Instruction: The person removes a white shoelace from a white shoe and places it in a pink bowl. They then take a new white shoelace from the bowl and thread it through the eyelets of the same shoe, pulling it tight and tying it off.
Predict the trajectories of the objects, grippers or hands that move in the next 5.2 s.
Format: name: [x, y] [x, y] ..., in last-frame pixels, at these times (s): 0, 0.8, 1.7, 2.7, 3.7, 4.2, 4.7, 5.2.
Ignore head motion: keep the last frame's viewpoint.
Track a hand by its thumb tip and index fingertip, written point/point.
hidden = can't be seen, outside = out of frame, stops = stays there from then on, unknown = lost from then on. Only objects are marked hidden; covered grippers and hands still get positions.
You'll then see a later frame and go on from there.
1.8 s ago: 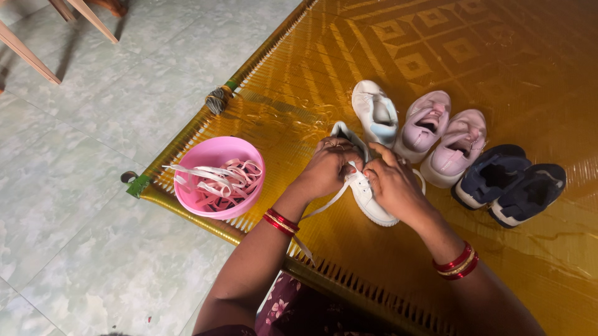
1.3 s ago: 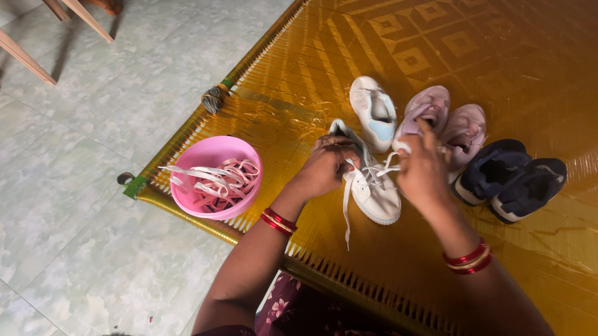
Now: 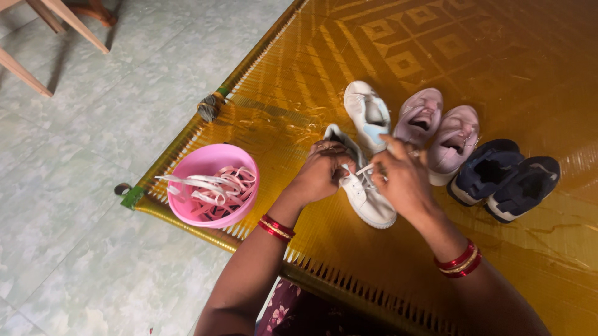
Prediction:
white sneaker: [364, 187] [368, 191] [346, 196] [343, 189] [352, 189] [350, 195] [352, 190] [353, 190]
white shoelace: [363, 172] [369, 187] [365, 196] [347, 189] [349, 194] [353, 198] [346, 190] [350, 190]
left hand: [344, 176]/[351, 171] [359, 189]/[359, 180] [351, 180]/[352, 178] [325, 145]/[329, 141] [299, 136]/[296, 126] [339, 171]/[356, 160] [335, 166]/[342, 157] [338, 168]/[343, 156]
right hand: [377, 172]/[378, 164] [386, 174]/[357, 151] [381, 176]/[370, 168] [380, 176]/[367, 170] [384, 175]/[367, 168] [373, 194]/[362, 188] [364, 185]/[366, 187] [359, 193]/[359, 184]

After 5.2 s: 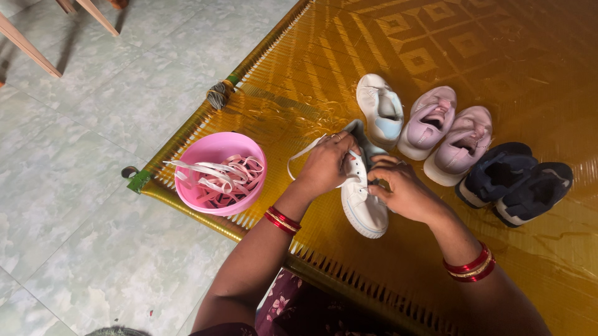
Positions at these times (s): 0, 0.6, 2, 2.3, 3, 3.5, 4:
white shoelace: [360, 187] [360, 186] [368, 181] [384, 173] [379, 173] [354, 185] [395, 182]
left hand: [349, 164]/[355, 152] [344, 167]/[357, 159] [347, 176]/[359, 172] [345, 176]/[360, 174] [347, 177]/[360, 174] [347, 177]/[360, 174] [342, 177]/[354, 174]
right hand: [368, 190]/[369, 181] [392, 168]/[394, 160] [374, 180]/[374, 176] [417, 152]/[421, 145] [412, 154]/[415, 149] [369, 185]/[367, 179] [430, 147]/[437, 141]

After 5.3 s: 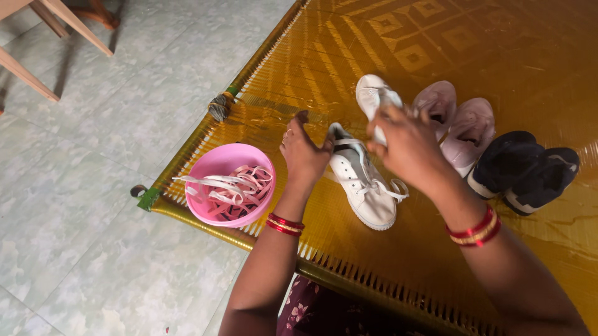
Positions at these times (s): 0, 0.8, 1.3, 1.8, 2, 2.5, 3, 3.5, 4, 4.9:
white sneaker: [362, 180] [369, 185] [370, 186] [371, 186] [371, 185] [373, 186] [372, 183] [366, 185] [366, 177] [371, 184]
white shoelace: [376, 182] [376, 184] [380, 189] [412, 179] [422, 181] [397, 190] [384, 183] [384, 193] [372, 177] [379, 186]
left hand: [331, 136]/[306, 114] [363, 193]/[362, 184] [363, 184]/[362, 181] [363, 183]/[361, 179] [364, 185]/[362, 181] [366, 181]/[369, 178] [364, 176]/[365, 170] [365, 185]/[365, 174] [322, 144]/[316, 141] [363, 168]/[364, 158]
right hand: [371, 146]/[375, 135] [386, 194]/[388, 187] [387, 189]/[390, 189] [500, 128]/[495, 133] [523, 116]/[519, 129] [402, 169]/[403, 163] [392, 171]/[382, 165] [395, 176]/[380, 170] [389, 172]/[383, 169] [400, 175]/[385, 167]

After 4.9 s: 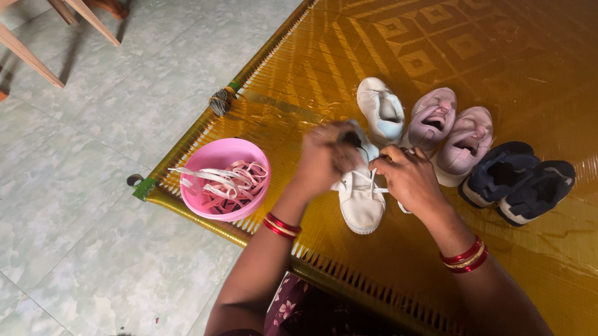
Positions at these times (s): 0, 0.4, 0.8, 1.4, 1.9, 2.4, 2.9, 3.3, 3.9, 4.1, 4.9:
white shoelace: [368, 186] [363, 174] [374, 186] [340, 176] [352, 186] [363, 177] [354, 187] [390, 186] [371, 178] [371, 180] [386, 195]
left hand: [353, 167]/[354, 157] [332, 146]/[332, 136] [347, 164]/[353, 148] [318, 136]/[315, 129] [344, 163]/[356, 154] [339, 167]/[345, 161] [346, 175]/[353, 166] [348, 175]/[349, 166] [352, 182]/[355, 175] stops
right hand: [390, 176]/[375, 167] [391, 173]/[373, 166] [391, 174]/[376, 166] [386, 171]/[377, 166] [357, 194]/[358, 187] [385, 169]/[397, 163] [368, 190]/[364, 175] [406, 162]/[409, 156] [380, 171]/[381, 169] [377, 181]/[378, 172] [421, 159]/[420, 148]

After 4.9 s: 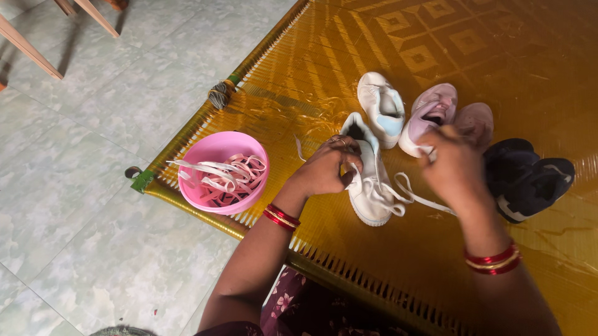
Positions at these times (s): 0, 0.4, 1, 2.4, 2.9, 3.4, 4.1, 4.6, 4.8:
white shoelace: [387, 190] [366, 178] [352, 187] [388, 207] [345, 156] [383, 185] [350, 150] [353, 173] [313, 152]
left hand: [349, 177]/[358, 171] [351, 178]/[358, 172] [352, 179]/[357, 172] [365, 187]/[368, 183] [316, 118]/[321, 121] [371, 188]/[373, 174] [330, 135]/[334, 130] [334, 144]/[339, 128] [367, 189]/[372, 176]
right hand: [423, 155]/[423, 144] [380, 177]/[381, 171] [369, 187]/[367, 177] [393, 173]/[372, 150] [385, 167]/[380, 160] [386, 170]/[380, 158] [388, 167]/[381, 158] stops

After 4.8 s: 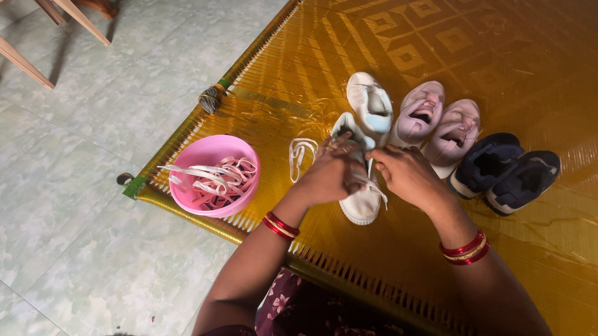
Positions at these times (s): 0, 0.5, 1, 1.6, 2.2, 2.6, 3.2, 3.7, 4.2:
white sneaker: [358, 173] [355, 174] [349, 170] [342, 169] [342, 170] [342, 170] [345, 174] [345, 172] [351, 182]
white shoelace: [303, 154] [322, 164] [318, 180] [293, 115] [224, 178] hidden hidden hidden hidden
left hand: [357, 189]/[362, 176] [347, 152]/[343, 145] [320, 175]/[309, 138] [280, 127]/[282, 116] [228, 189]/[212, 157] [236, 197]/[234, 163] [329, 186]/[330, 153] [346, 152]/[334, 137] [365, 146]/[350, 142]
right hand: [377, 165]/[370, 156] [376, 165]/[369, 156] [372, 166]/[364, 154] [369, 167]/[364, 154] [367, 171]/[362, 159] [394, 165]/[393, 148] [581, 253]/outside outside [586, 299]/outside

